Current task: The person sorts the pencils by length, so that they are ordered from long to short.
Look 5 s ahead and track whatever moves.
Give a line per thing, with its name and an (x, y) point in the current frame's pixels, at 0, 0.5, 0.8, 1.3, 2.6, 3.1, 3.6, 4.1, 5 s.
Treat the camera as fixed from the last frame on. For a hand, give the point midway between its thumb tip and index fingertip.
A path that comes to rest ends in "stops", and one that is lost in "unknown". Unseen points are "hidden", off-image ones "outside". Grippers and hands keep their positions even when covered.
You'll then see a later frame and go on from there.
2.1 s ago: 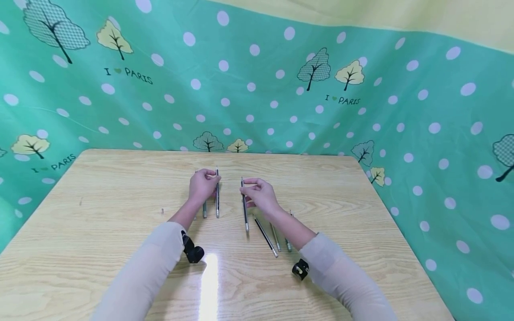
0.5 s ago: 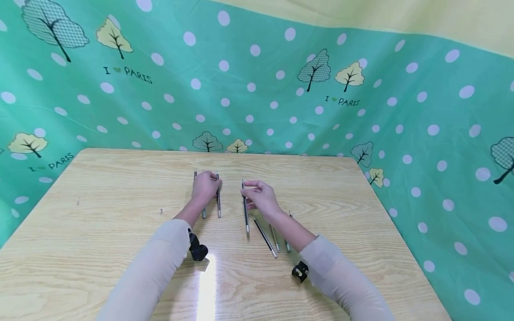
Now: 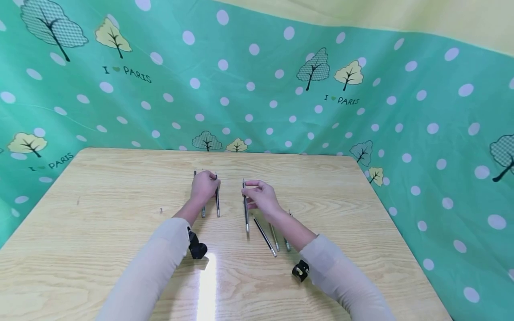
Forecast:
black pencil: (245, 207) (246, 207) (245, 207) (244, 205) (240, 197) (235, 194) (235, 191) (232, 191) (229, 192)
right hand: (240, 188) (240, 188) (240, 187) (238, 186) (233, 180) (229, 177) (229, 174) (227, 174) (223, 176)

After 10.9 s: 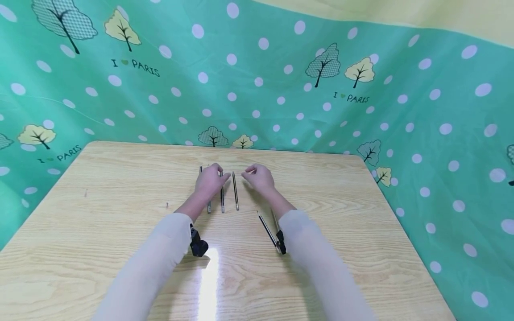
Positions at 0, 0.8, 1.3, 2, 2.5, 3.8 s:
dark blue pencil: (268, 232) (268, 232) (268, 232) (268, 232) (270, 234) (252, 229)
left hand: (222, 173) (234, 179) (244, 194) (256, 219) (259, 224) (255, 215)
right hand: (241, 173) (252, 180) (259, 189) (266, 206) (271, 211) (265, 216)

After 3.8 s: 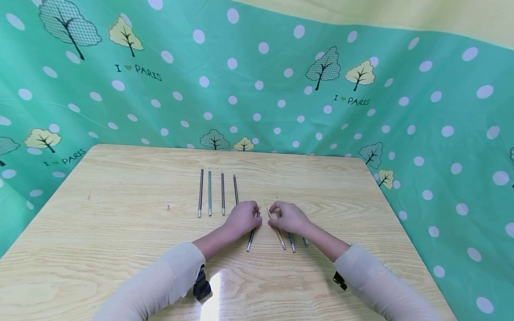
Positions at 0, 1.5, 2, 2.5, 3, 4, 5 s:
dark blue pencil: (253, 231) (246, 223) (245, 215) (240, 209) (238, 206) stops
pale yellow pencil: (276, 230) (276, 224) (272, 213) (264, 207) (256, 206) (251, 204) (249, 203)
left hand: (256, 217) (249, 206) (246, 199) (238, 191) (235, 187) stops
right hand: (266, 219) (264, 213) (263, 200) (257, 195) (250, 192) (246, 191) (243, 191)

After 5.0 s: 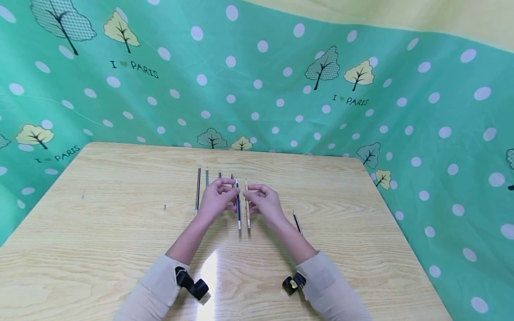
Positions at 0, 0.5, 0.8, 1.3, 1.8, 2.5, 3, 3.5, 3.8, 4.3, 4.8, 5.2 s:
dark blue pencil: (239, 205) (239, 204) (239, 203) (241, 200) (245, 196) (249, 194) stops
pale yellow pencil: (247, 203) (247, 203) (246, 202) (250, 200) (255, 196) (258, 195) (261, 195) (261, 195) (264, 194) (269, 190) (273, 188) (273, 187)
left hand: (234, 186) (234, 185) (234, 184) (236, 182) (240, 178) (245, 178) (245, 181) stops
right hand: (241, 191) (240, 190) (240, 189) (245, 186) (249, 183) (253, 181) (257, 181) (258, 181) (261, 180) (265, 177) (269, 176) (270, 174)

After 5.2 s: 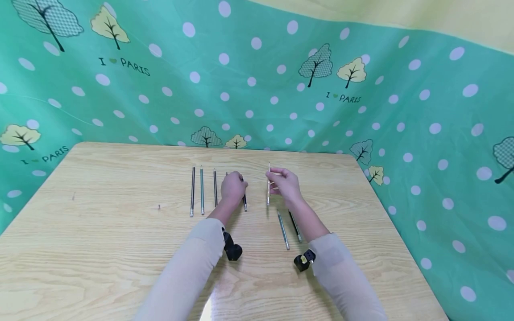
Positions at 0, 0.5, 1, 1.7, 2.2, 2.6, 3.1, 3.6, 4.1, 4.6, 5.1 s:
pale yellow pencil: (268, 185) (266, 185) (264, 188) (258, 192) stops
right hand: (265, 172) (262, 172) (258, 175) (252, 178) (251, 179) (250, 181) stops

